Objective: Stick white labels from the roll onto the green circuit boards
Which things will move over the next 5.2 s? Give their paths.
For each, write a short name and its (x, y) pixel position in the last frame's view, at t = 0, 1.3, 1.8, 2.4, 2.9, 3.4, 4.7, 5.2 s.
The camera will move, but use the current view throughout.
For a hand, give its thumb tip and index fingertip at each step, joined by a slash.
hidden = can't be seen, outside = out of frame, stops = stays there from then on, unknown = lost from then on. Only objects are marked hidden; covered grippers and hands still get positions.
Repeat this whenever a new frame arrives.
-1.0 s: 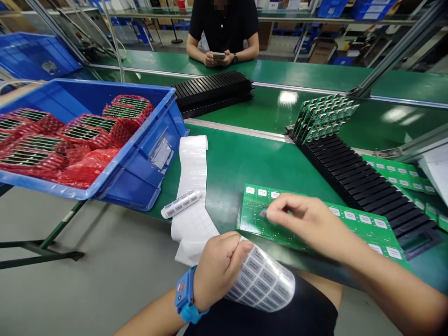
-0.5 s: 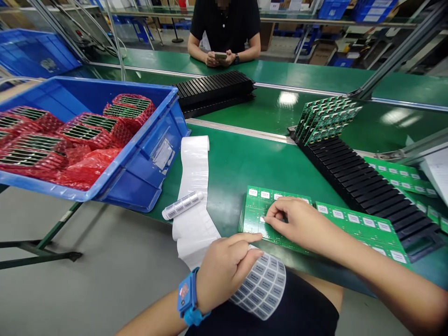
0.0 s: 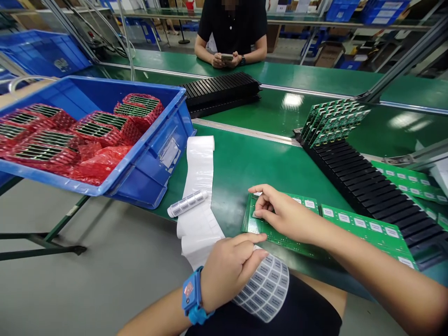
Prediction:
long strip of white labels: (265, 285) (191, 234) (188, 240) (230, 284) (230, 267) (231, 249) (259, 262) (254, 260)
green circuit board panel: (281, 218) (281, 218) (281, 218) (277, 216) (343, 205) hidden (285, 172) (285, 172)
left hand: (262, 253)/(251, 269) (180, 208)/(184, 213) (172, 211)/(178, 212) (220, 258)/(225, 259) (208, 234)/(211, 227) (231, 228)/(212, 205) (251, 226)/(248, 238) (249, 230)/(248, 236)

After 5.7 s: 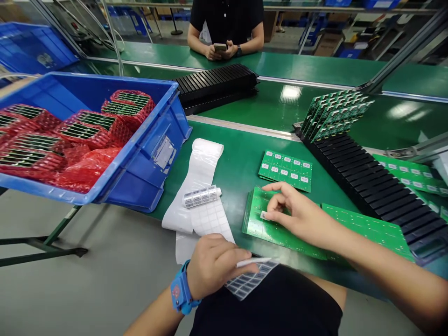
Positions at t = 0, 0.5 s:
small white label: (265, 215) (254, 219)
right hand: (266, 215)/(262, 193) (258, 217)/(248, 198)

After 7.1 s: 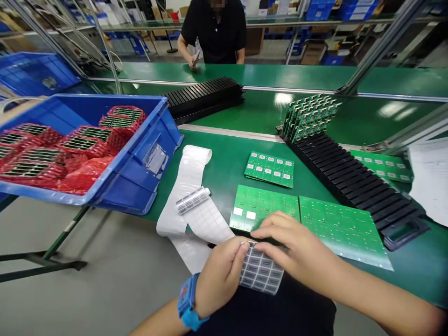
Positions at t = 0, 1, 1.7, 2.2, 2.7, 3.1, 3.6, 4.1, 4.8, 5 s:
long strip of white labels: (260, 269) (239, 260) (247, 263) (251, 264) (254, 265) (266, 262) (273, 267) (281, 270) (285, 276) (284, 272)
small white label: hidden hidden hidden hidden hidden hidden (290, 248) (291, 224) stops
left hand: (248, 245)/(258, 254) (226, 252)/(226, 233) (239, 238)/(238, 248) (242, 239)/(243, 232) (247, 234)/(248, 238) (256, 236)/(254, 243) (271, 259)/(271, 249) (267, 249)/(280, 248) (267, 238)/(275, 255) (265, 236)/(261, 257)
right hand: (257, 249)/(249, 241) (267, 218)/(270, 223) (282, 221)/(274, 218) (260, 244)/(256, 241) (264, 242)/(254, 234) (282, 240)/(278, 247) (294, 245)/(284, 229) (299, 220)/(294, 205) (314, 221)/(323, 234) (311, 224)/(316, 232)

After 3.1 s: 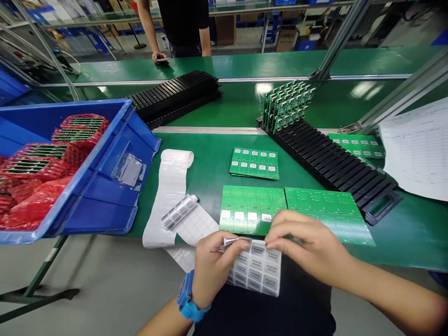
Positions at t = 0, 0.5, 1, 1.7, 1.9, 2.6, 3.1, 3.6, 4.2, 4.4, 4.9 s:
long strip of white labels: (256, 267) (263, 270) (271, 272) (276, 277) (275, 273) (273, 283) (276, 263) (276, 263) (277, 264) (277, 266) (278, 261)
small white label: hidden (280, 245) (280, 219) (281, 218) (281, 218) (281, 218) (281, 218) (281, 218) hidden hidden hidden
left hand: (244, 239)/(244, 247) (262, 260)/(260, 251) (256, 252)/(269, 249) (255, 241)/(266, 255) (254, 238)/(251, 261) (262, 245)/(258, 261) (266, 250)/(268, 226) (273, 248)/(264, 234) (274, 242)/(269, 226) (267, 238)/(268, 238) (266, 230)/(265, 238)
right hand: (269, 241)/(267, 249) (283, 243)/(271, 227) (286, 215)/(280, 200) (301, 213)/(310, 225) (298, 215)/(304, 222) (313, 211)/(318, 219) (316, 217)/(323, 226) (337, 216)/(326, 210) (294, 255)/(292, 245) (289, 240)/(294, 252) (298, 238)/(288, 239)

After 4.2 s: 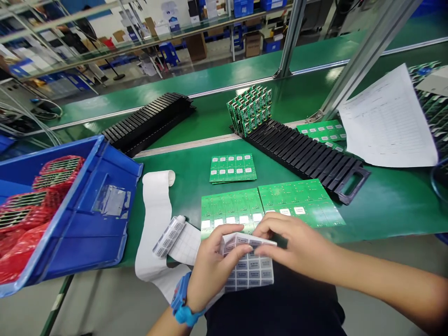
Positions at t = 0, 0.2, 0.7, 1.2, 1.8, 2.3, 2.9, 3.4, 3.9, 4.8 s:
long strip of white labels: (248, 264) (248, 266) (248, 261) (250, 262) (253, 256) (246, 256) (254, 259) (252, 254) (259, 261) (247, 250)
small white label: hidden hidden hidden (262, 242) (279, 203) (304, 191) (330, 206) stops
left hand: (245, 244)/(241, 228) (239, 240)/(242, 240) (237, 233)/(239, 241) (236, 232)/(231, 251) (249, 248)/(247, 246) (233, 235)/(233, 237) (237, 233)/(238, 226) (239, 226)/(240, 233) (242, 230)/(235, 248) (230, 224)/(229, 230)
right hand: (260, 252)/(259, 243) (257, 239)/(263, 249) (263, 235)/(256, 238) (275, 239)/(266, 243) (290, 217)/(286, 201) (319, 204)/(310, 194) (334, 201)/(341, 208) (335, 202)/(335, 195) (255, 218)/(255, 226) (321, 180)/(320, 181)

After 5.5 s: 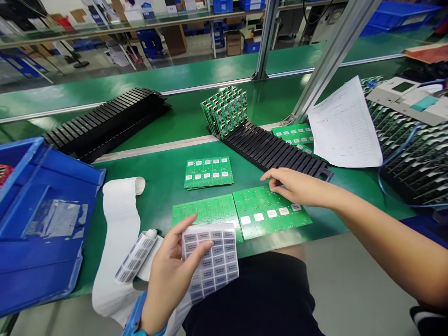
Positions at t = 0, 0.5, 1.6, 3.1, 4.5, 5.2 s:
long strip of white labels: (211, 259) (211, 261) (208, 267) (216, 265) (222, 286) (203, 271)
left hand: (208, 241)/(192, 216) (208, 237)/(205, 229) (197, 234)/(201, 237) (204, 234)/(209, 238) (217, 268)/(214, 273) (180, 250)/(191, 253)
right hand: (273, 188)/(261, 184) (241, 229)/(235, 212) (264, 188)/(267, 192) (233, 217)/(227, 211) (224, 198)/(217, 191) (214, 225)/(210, 220)

